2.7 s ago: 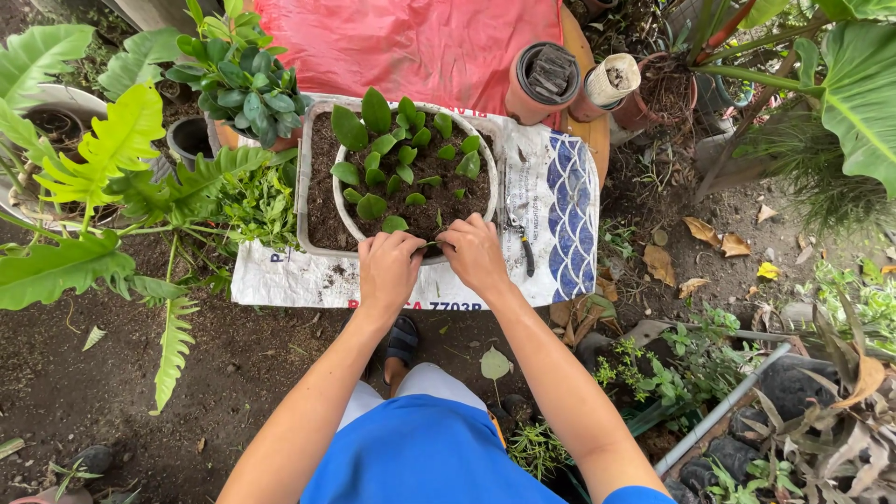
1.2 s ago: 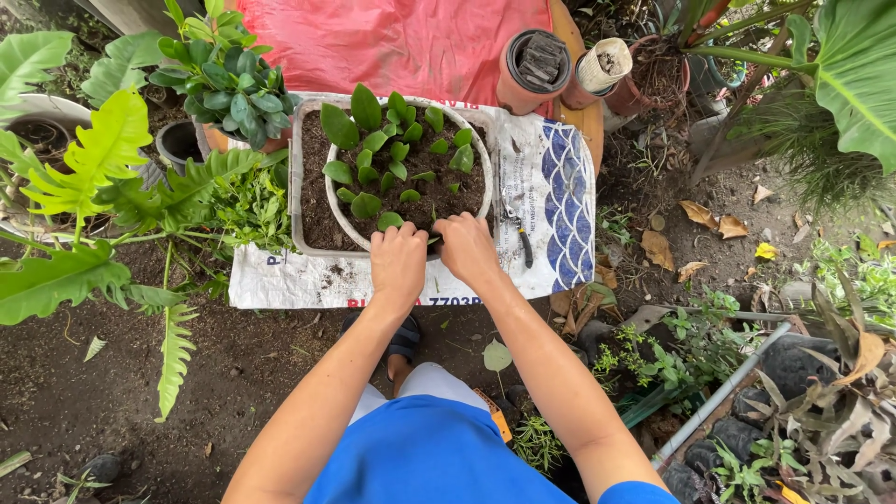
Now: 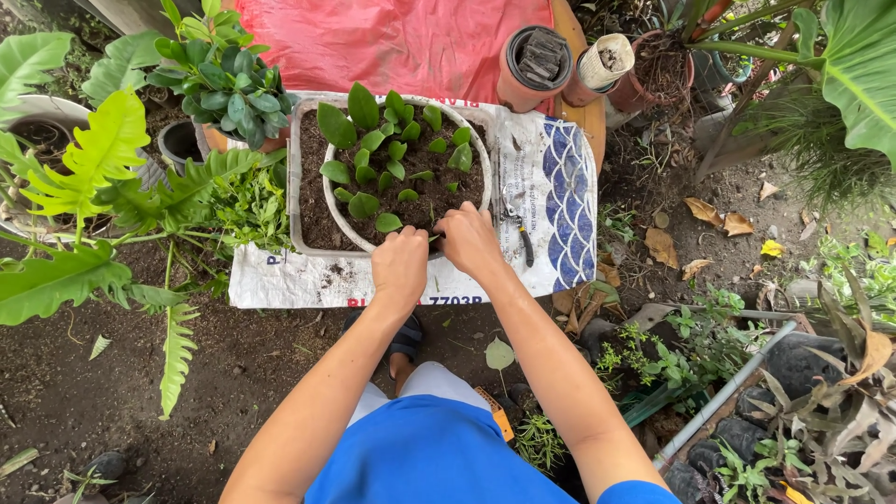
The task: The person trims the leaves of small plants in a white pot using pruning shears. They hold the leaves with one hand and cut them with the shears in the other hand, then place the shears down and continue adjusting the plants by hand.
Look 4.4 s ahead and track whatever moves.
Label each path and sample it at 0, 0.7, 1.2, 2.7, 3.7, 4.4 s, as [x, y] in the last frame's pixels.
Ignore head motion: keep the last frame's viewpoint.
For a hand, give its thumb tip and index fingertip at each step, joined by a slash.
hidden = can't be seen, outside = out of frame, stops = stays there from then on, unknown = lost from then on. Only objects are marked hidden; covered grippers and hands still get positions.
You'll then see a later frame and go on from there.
black-handled pruning shears: [517, 223] [517, 223] hidden [585, 227] [542, 198] [504, 173]
left hand: [412, 253]/[417, 246] [408, 255]/[414, 247] [421, 261]/[414, 253] [516, 293]/[511, 256] [434, 211]/[439, 190] [452, 224]/[456, 202]
right hand: [444, 243]/[437, 232] [453, 240]/[451, 234] [483, 225]/[485, 229] [587, 296]/[591, 275] [529, 211]/[518, 188] [495, 179]/[489, 166]

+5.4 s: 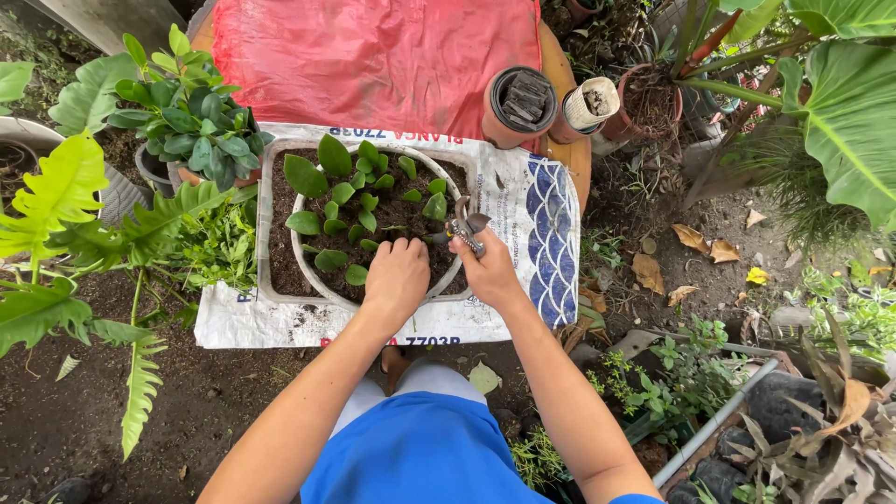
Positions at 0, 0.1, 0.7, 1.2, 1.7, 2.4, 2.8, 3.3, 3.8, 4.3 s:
black-handled pruning shears: [465, 232] [468, 230] [464, 224] [461, 216] [446, 209] [440, 196] [430, 200] [422, 193] [438, 194] [441, 205]
left hand: [416, 268]/[415, 255] [418, 272]/[416, 265] [421, 270]/[419, 253] [419, 262]/[420, 237] [400, 250]/[404, 247] [376, 239]/[383, 228] [387, 235]/[383, 228] [382, 223]/[383, 225] stops
right hand: [458, 240]/[457, 236] [458, 238]/[457, 233] [458, 227]/[453, 216] [451, 220]/[449, 214] [441, 221]/[436, 193] [427, 204]/[419, 194] [418, 206]/[410, 201] [410, 200]/[400, 191] [426, 201]/[418, 195] [432, 212]/[426, 204]

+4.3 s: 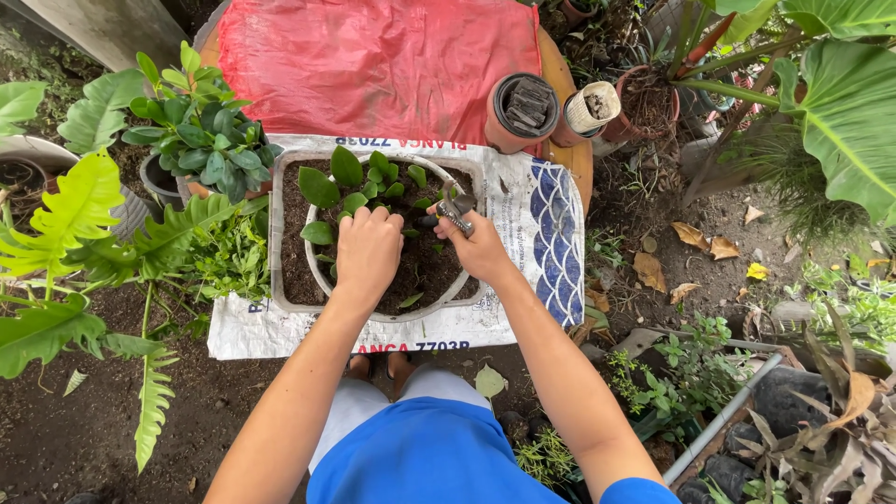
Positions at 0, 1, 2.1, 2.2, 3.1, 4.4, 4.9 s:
black-handled pruning shears: [452, 213] [462, 233] [442, 241] [451, 234] [449, 221] [483, 188] [462, 187]
left hand: [396, 237]/[394, 232] [396, 233]/[393, 233] [390, 231]/[391, 230] [397, 236]/[397, 226] [406, 230]/[404, 238] [417, 210]/[423, 210] [423, 203]/[427, 203]
right hand: [444, 220]/[437, 212] [451, 240]/[443, 234] [429, 251]/[423, 234] [438, 244]/[431, 231] [436, 228]/[430, 220] [470, 190]/[462, 181] [451, 194]/[447, 188]

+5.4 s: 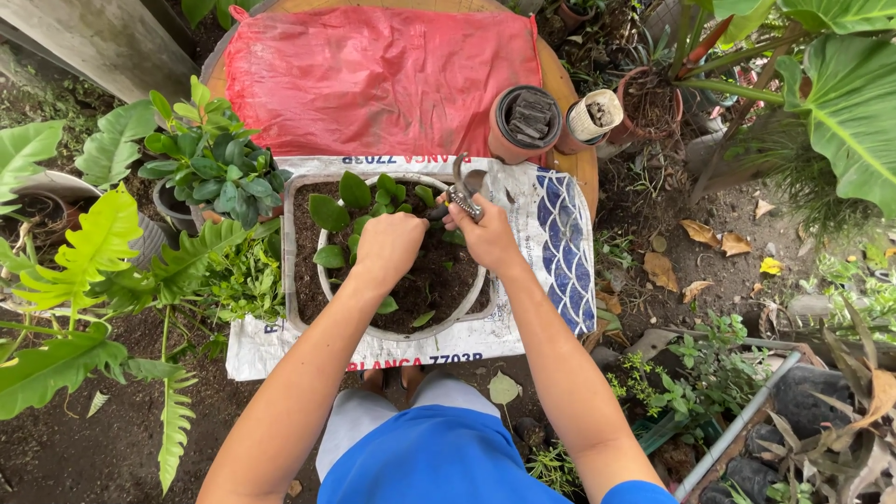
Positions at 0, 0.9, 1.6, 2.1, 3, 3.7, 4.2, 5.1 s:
black-handled pruning shears: [463, 199] [462, 229] [459, 234] [451, 241] [461, 240] [463, 207] [527, 215] [501, 221]
left hand: [411, 232]/[418, 234] [423, 228]/[429, 226] [419, 228]/[427, 226] [417, 230]/[420, 230] [420, 231]/[429, 230] [425, 232]/[425, 236] [452, 238]/[455, 218] [441, 245]/[451, 239]
right hand: [451, 205]/[443, 200] [452, 237]/[444, 225] [450, 241]/[442, 228] [440, 250]/[436, 242] [452, 248]/[451, 243] [452, 214]/[447, 207] [519, 219]/[510, 210] [491, 229]/[484, 224]

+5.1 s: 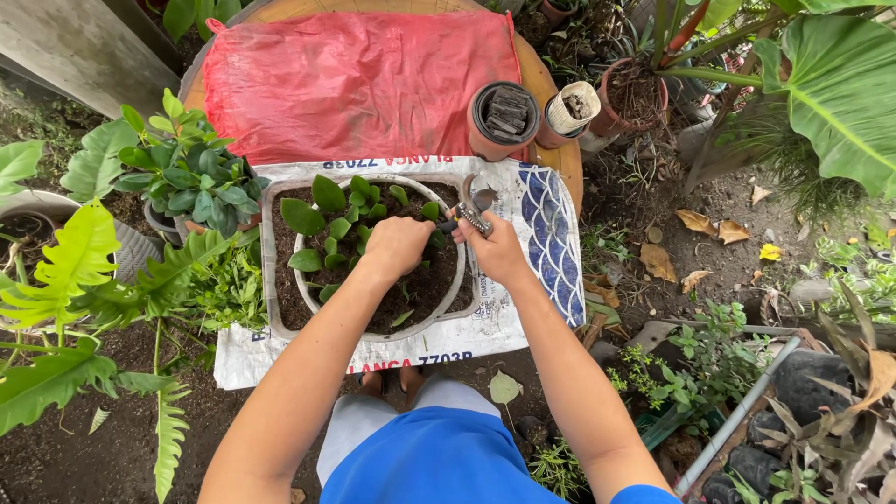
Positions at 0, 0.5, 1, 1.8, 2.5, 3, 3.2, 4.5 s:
black-handled pruning shears: [470, 214] [465, 218] [454, 222] [468, 234] [464, 215] [464, 203] [476, 207] [498, 194]
left hand: [415, 242]/[424, 236] [409, 247]/[426, 243] [406, 242]/[423, 234] [405, 238]/[415, 229] [403, 223]/[410, 216] [406, 224]/[404, 228] [406, 226]/[404, 230] [412, 208]/[431, 182]
right hand: [460, 223]/[454, 218] [452, 222]/[446, 214] [443, 226]/[440, 216] [454, 239]/[451, 235] [453, 213]/[448, 207] [449, 210]/[445, 204] [462, 211]/[456, 205] [484, 198]/[476, 190]

